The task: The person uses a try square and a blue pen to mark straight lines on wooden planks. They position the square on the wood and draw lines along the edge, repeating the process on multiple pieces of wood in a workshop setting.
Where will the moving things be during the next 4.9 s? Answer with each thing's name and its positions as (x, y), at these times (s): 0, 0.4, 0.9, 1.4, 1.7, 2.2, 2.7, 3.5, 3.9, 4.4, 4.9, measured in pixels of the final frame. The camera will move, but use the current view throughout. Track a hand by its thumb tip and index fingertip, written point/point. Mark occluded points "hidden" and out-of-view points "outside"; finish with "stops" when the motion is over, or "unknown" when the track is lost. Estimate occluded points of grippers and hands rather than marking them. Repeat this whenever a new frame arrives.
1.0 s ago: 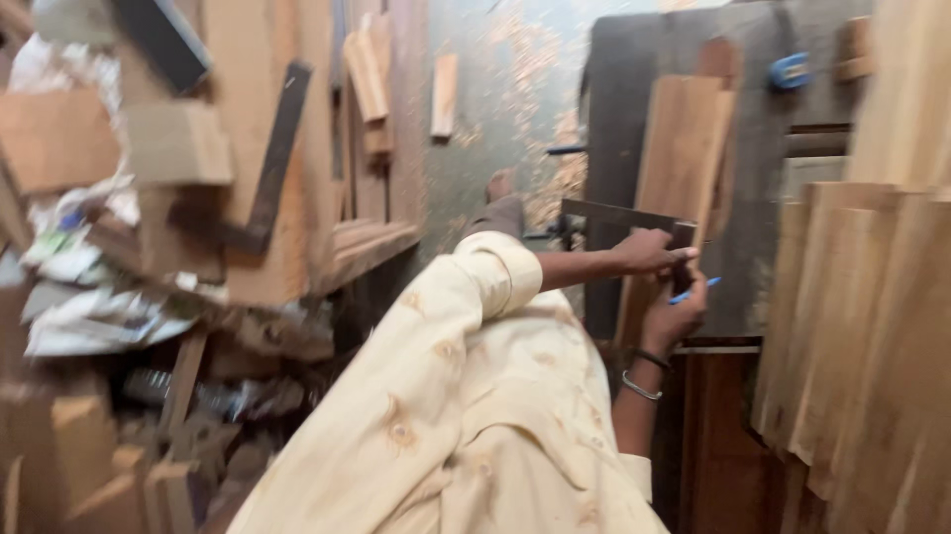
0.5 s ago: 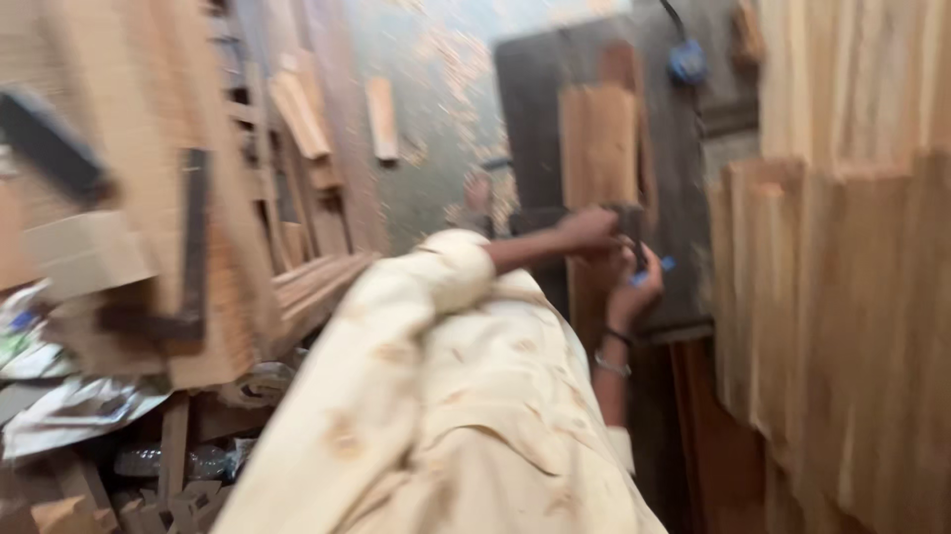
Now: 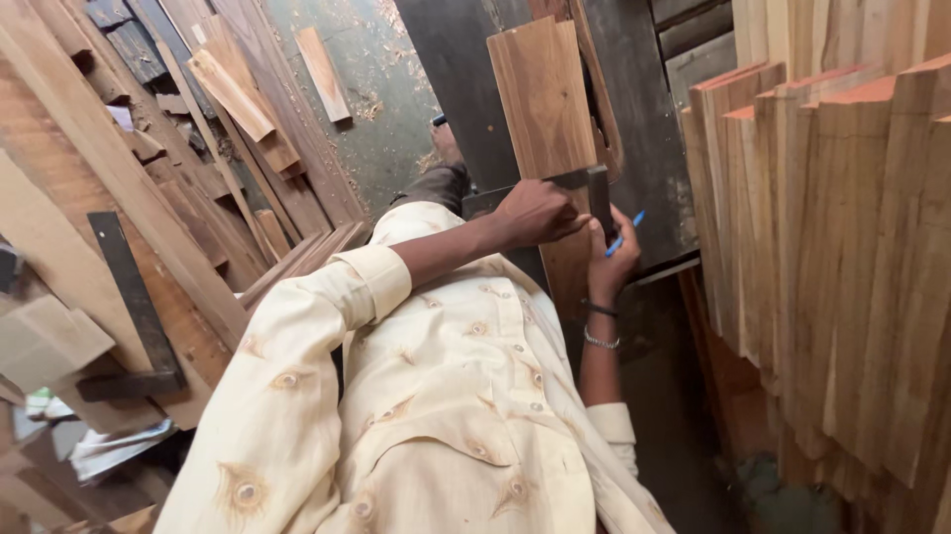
metal try square: (553, 184) (535, 162) (543, 146) (540, 141) (535, 177) (550, 220) (549, 216) (549, 220) stops
blue pen: (624, 234) (625, 221) (621, 203) (620, 203) (623, 224) (630, 264) stops
wide wooden plank: (553, 148) (539, 136) (527, 137) (523, 140) (511, 151) (506, 176) (507, 182) (512, 181) (514, 180) (514, 186) (516, 189)
left hand: (583, 223)/(566, 218) (601, 203)/(618, 185) (594, 182)/(602, 169) (602, 174)/(603, 164) (600, 215)/(613, 193) (602, 251)/(615, 229) (598, 243)/(613, 227) (602, 246)/(611, 231) stops
right hand: (593, 217)/(609, 206) (593, 219)/(614, 193) (597, 201)/(606, 191) (599, 201)/(605, 199) (593, 232)/(608, 217) (598, 271)/(614, 255) (596, 276)/(614, 267) stops

